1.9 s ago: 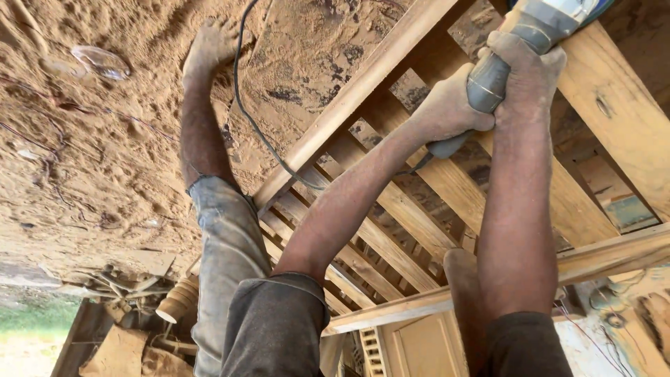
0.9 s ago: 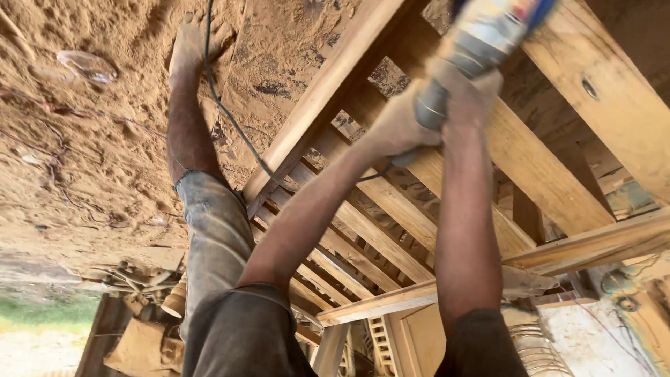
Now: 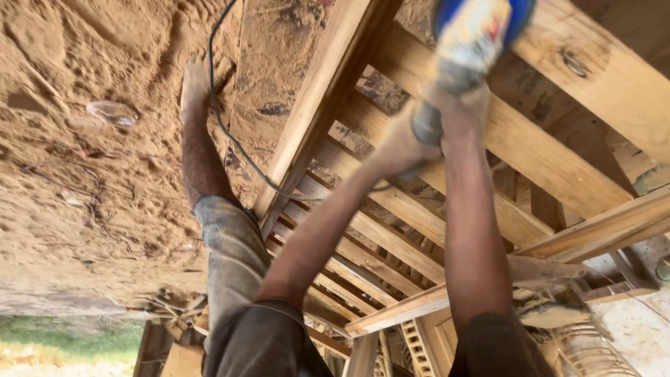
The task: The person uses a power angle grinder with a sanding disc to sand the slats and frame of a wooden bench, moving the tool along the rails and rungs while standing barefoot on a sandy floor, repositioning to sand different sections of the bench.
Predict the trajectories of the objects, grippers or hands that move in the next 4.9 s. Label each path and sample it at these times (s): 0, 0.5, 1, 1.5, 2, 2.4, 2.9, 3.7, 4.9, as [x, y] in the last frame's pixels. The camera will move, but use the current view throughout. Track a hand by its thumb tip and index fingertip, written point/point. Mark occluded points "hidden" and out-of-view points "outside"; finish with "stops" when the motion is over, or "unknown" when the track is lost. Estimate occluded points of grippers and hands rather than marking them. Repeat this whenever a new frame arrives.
angle grinder with blue sanding disc: [462, 63] [514, 67] [448, 69] [559, 156] [446, 51] [573, 151] [477, 57] [556, 148] [555, 152]
left hand: [447, 155]/[434, 111] [463, 153]/[460, 112] [431, 155]/[425, 114] [494, 211]/[492, 156] [441, 138]/[431, 96] [511, 210]/[506, 163] [455, 147]/[447, 105] [492, 198]/[493, 145] [496, 202]/[493, 154]
right hand: [431, 90]/[452, 67] [469, 82]/[492, 63] [414, 93]/[430, 75] [509, 156]/[543, 137] [418, 74]/[441, 54] [528, 153]/[560, 131] [443, 74]/[466, 59] [514, 142]/[544, 129] [518, 152]/[541, 135]

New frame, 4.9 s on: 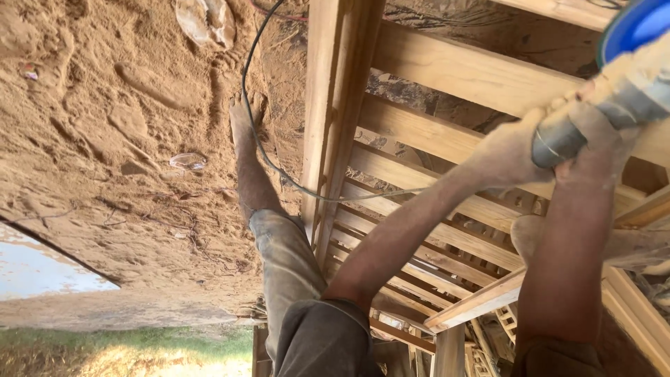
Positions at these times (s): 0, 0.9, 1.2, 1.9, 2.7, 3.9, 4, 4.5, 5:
angle grinder with blue sanding disc: [623, 99] [496, 64] [628, 105] [601, 77] [608, 115] [536, 82] [584, 106] [424, 69] [645, 118]
left hand: [556, 174]/[542, 119] [477, 156]/[465, 107] [553, 185]/[547, 128] [532, 167]/[528, 118] [522, 187]/[530, 135] [492, 168]/[497, 121] [510, 181]/[514, 132] [427, 155]/[424, 129] [572, 194]/[566, 130]
right hand: [571, 111]/[601, 84] [455, 96]/[471, 76] [570, 123]/[605, 99] [560, 97]/[580, 73] [578, 123]/[601, 102] [498, 104]/[529, 76] [539, 120]/[575, 94] [406, 102]/[430, 69] [596, 132]/[637, 107]

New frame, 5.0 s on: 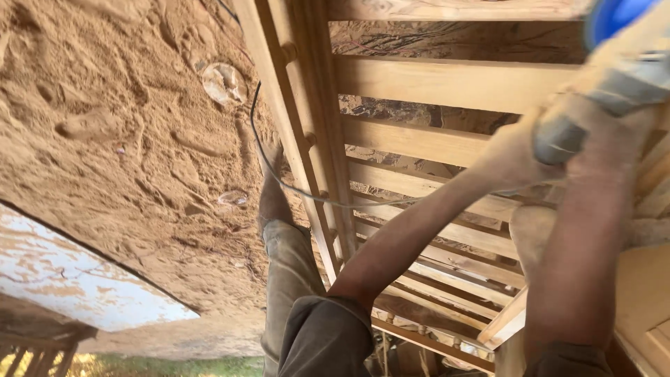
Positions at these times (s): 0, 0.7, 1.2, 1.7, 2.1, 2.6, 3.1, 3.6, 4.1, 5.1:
angle grinder with blue sanding disc: [623, 82] [449, 51] [379, 64] [623, 71] [624, 70] [436, 168] [403, 97] [398, 100] [440, 125] [449, 116]
left hand: [565, 173]/[548, 110] [453, 139]/[440, 98] [411, 135]/[396, 100] [573, 166]/[554, 95] [562, 165]/[551, 106] [424, 236]/[415, 200] [417, 176]/[402, 142] [418, 173]/[404, 140] [441, 200]/[428, 161] [446, 189]/[430, 152]
right hand: [571, 106]/[617, 72] [418, 81]/[433, 55] [362, 95]/[375, 67] [569, 93]/[602, 58] [569, 95]/[589, 71] [404, 189]/[422, 166] [379, 131]/[393, 108] [372, 132]/[384, 110] [406, 153]/[423, 130] [411, 144]/[430, 119]

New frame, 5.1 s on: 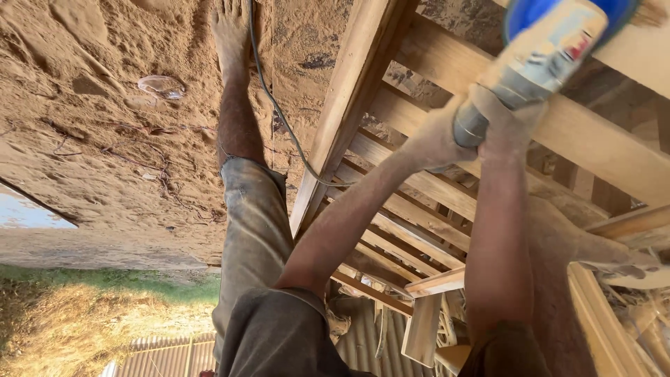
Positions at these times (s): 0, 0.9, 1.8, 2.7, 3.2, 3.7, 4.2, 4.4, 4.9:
angle grinder with blue sanding disc: [534, 68] [541, 80] [594, 147] [566, 106] [509, 78] [633, 162] [501, 51] [448, 38] [576, 125]
left hand: [480, 156]/[475, 105] [490, 161]/[482, 108] [518, 203]/[517, 156] [496, 180]/[494, 131] [475, 161]/[472, 106] [541, 210]/[542, 159] [468, 142]/[461, 102] [437, 131]/[432, 87] [491, 183]/[506, 135]
right hand: [476, 90]/[506, 63] [489, 100]/[524, 70] [544, 148]/[571, 131] [503, 119]/[537, 96] [470, 100]/[500, 71] [579, 164]/[611, 143] [466, 75]/[488, 45] [420, 70]/[442, 38] [536, 138]/[565, 112]

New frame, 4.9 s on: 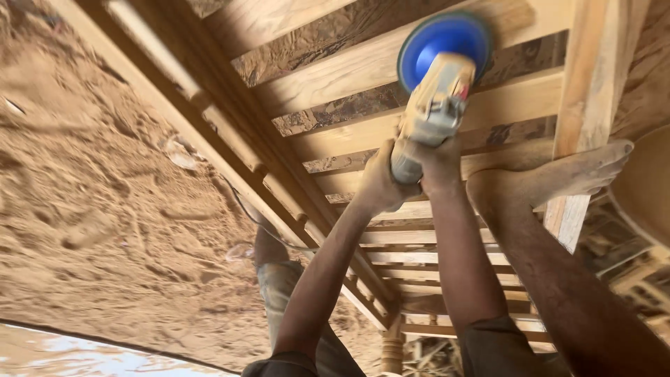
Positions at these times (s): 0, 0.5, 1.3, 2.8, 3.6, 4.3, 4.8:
angle grinder with blue sanding disc: [434, 110] [479, 71] [400, 106] [386, 125] [325, 130] [506, 87] [343, 116]
left hand: [423, 186]/[405, 148] [454, 165]/[438, 120] [404, 182]/[393, 151] [390, 196]/[385, 168] [363, 185]/[354, 162] [496, 161]/[466, 102] [385, 176]/[369, 150]
right hand: [402, 144]/[414, 112] [441, 101]/[456, 71] [377, 133]/[396, 100] [363, 151]/[379, 121] [315, 158]/[319, 130] [479, 111]/[500, 74] [336, 152]/[341, 123]

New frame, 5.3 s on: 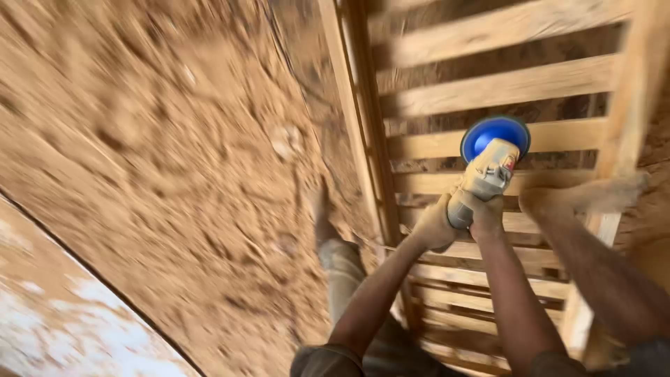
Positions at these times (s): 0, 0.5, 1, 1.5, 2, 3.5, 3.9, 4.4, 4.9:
angle grinder with blue sanding disc: [485, 176] [366, 229] [363, 303] outside outside [506, 332] [451, 267] [325, 263] [430, 159]
left hand: [471, 236]/[453, 193] [354, 301]/[346, 257] [326, 365]/[329, 308] outside outside [432, 300]/[460, 267] [405, 208]/[437, 192] [245, 186]/[306, 180] [402, 97]/[421, 93]
right hand: [457, 194]/[466, 178] [337, 260]/[354, 228] [327, 319]/[348, 293] outside outside [484, 308]/[481, 282] [419, 234]/[424, 232] [322, 228]/[337, 228] [454, 137]/[449, 146]

